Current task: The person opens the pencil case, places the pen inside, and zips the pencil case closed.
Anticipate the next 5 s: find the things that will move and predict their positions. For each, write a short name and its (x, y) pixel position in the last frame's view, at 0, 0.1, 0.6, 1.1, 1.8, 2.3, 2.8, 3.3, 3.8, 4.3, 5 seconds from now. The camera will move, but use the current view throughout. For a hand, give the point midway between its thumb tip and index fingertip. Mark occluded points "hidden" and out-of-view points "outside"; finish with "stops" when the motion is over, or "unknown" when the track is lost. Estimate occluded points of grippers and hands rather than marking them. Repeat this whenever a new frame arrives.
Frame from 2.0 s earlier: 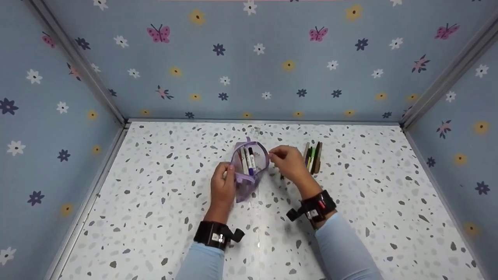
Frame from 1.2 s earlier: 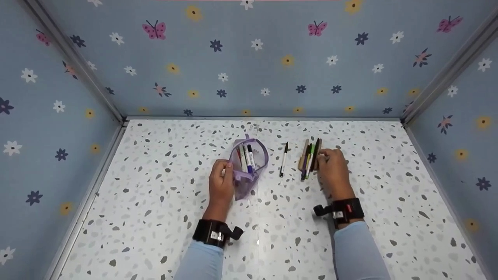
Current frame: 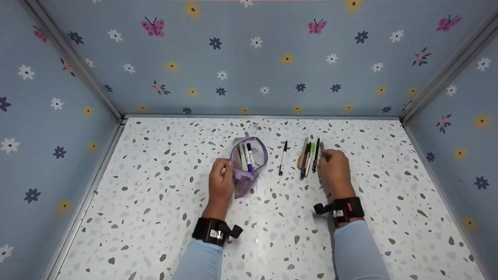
brown pen: (322, 151) (323, 151) (298, 151) (253, 157) stops
black pen: (316, 155) (316, 155) (316, 155) (316, 155) (316, 155) (316, 151) (317, 150) (319, 150) (324, 154) (323, 157) (278, 161)
right hand: (316, 151) (316, 150) (292, 148) (246, 150) (280, 150) (308, 151) (308, 153) (311, 154) (314, 155) (315, 155) (270, 151)

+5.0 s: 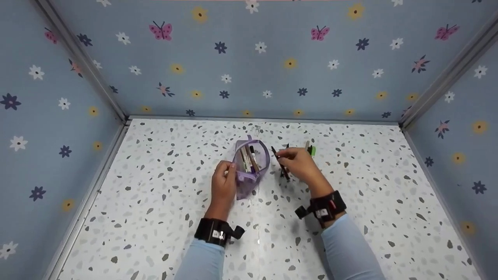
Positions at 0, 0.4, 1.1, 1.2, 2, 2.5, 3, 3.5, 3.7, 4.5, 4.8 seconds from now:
black pen: (280, 163) (254, 161) (244, 161) stops
white pen with green cap: (314, 151) (314, 151) (314, 151) (314, 152) (316, 157) (321, 156) (321, 157) (320, 158) (314, 158) (263, 160) (253, 157)
right hand: (272, 154) (245, 150) (285, 151) (295, 152) (306, 158) (313, 158) (314, 158) (313, 156) (306, 154) (254, 153) (245, 151)

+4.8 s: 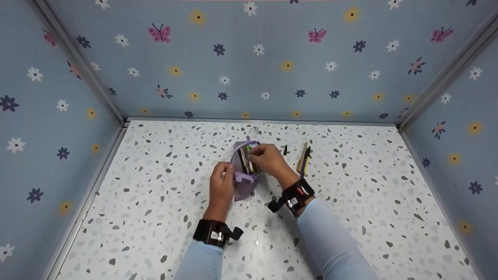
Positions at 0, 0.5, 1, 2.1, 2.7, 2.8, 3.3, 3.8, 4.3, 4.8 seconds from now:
yellow pen with black cap: (307, 161) (307, 161) hidden (309, 159) (313, 157) (312, 157) (288, 164) (254, 163) (250, 163) (246, 162)
right hand: (244, 153) (260, 153) (293, 152) (302, 159) (305, 156) (305, 155) (283, 158) (247, 155) (246, 157) (244, 159)

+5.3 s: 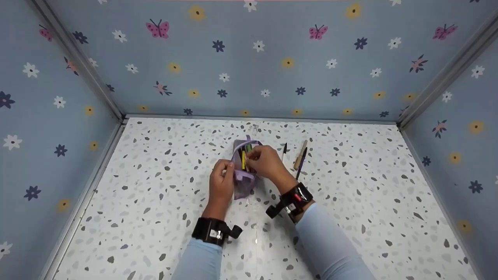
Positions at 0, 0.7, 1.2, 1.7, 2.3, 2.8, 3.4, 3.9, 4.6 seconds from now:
dark blue pen: (301, 163) (302, 165) (305, 164) (309, 158) (308, 159) (285, 164) (252, 159) stops
right hand: (242, 156) (294, 154) (295, 160) (300, 159) (300, 156) (278, 155) (243, 150) (247, 150) (293, 149)

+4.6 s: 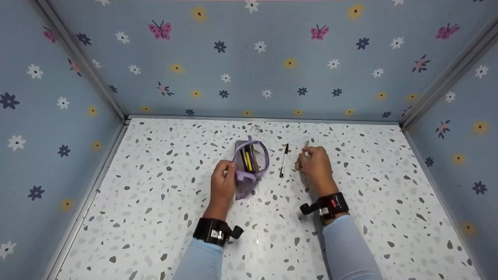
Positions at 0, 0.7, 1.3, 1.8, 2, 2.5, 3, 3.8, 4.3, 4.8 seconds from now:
tan pen: (303, 155) (305, 153) (309, 158) (300, 160) (290, 163) (258, 162) (248, 160) hidden hidden hidden
white pen with black cap: (284, 160) (284, 160) (284, 160) (284, 160) (284, 160) (284, 160) (284, 160) (284, 160) (286, 157) (269, 164)
right hand: (295, 150) (298, 158) (301, 158) (293, 153) (282, 155) (249, 152) (243, 149) (277, 154) (280, 158) (264, 158)

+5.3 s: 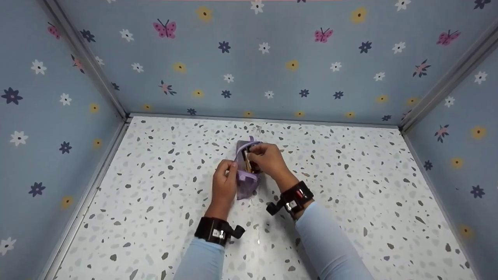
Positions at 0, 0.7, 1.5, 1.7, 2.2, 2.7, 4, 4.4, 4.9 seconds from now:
purple mesh pencil case: (247, 168) (250, 168) (263, 160) (263, 158) (261, 156) (261, 156) (259, 151) (266, 155) (269, 158)
left hand: (232, 162) (231, 162) (254, 171) (254, 169) (249, 165) (249, 166) (245, 162) (239, 162) (237, 161)
right hand: (244, 150) (259, 171) (261, 162) (261, 162) (258, 163) (254, 169) (259, 143) (277, 136) (296, 133)

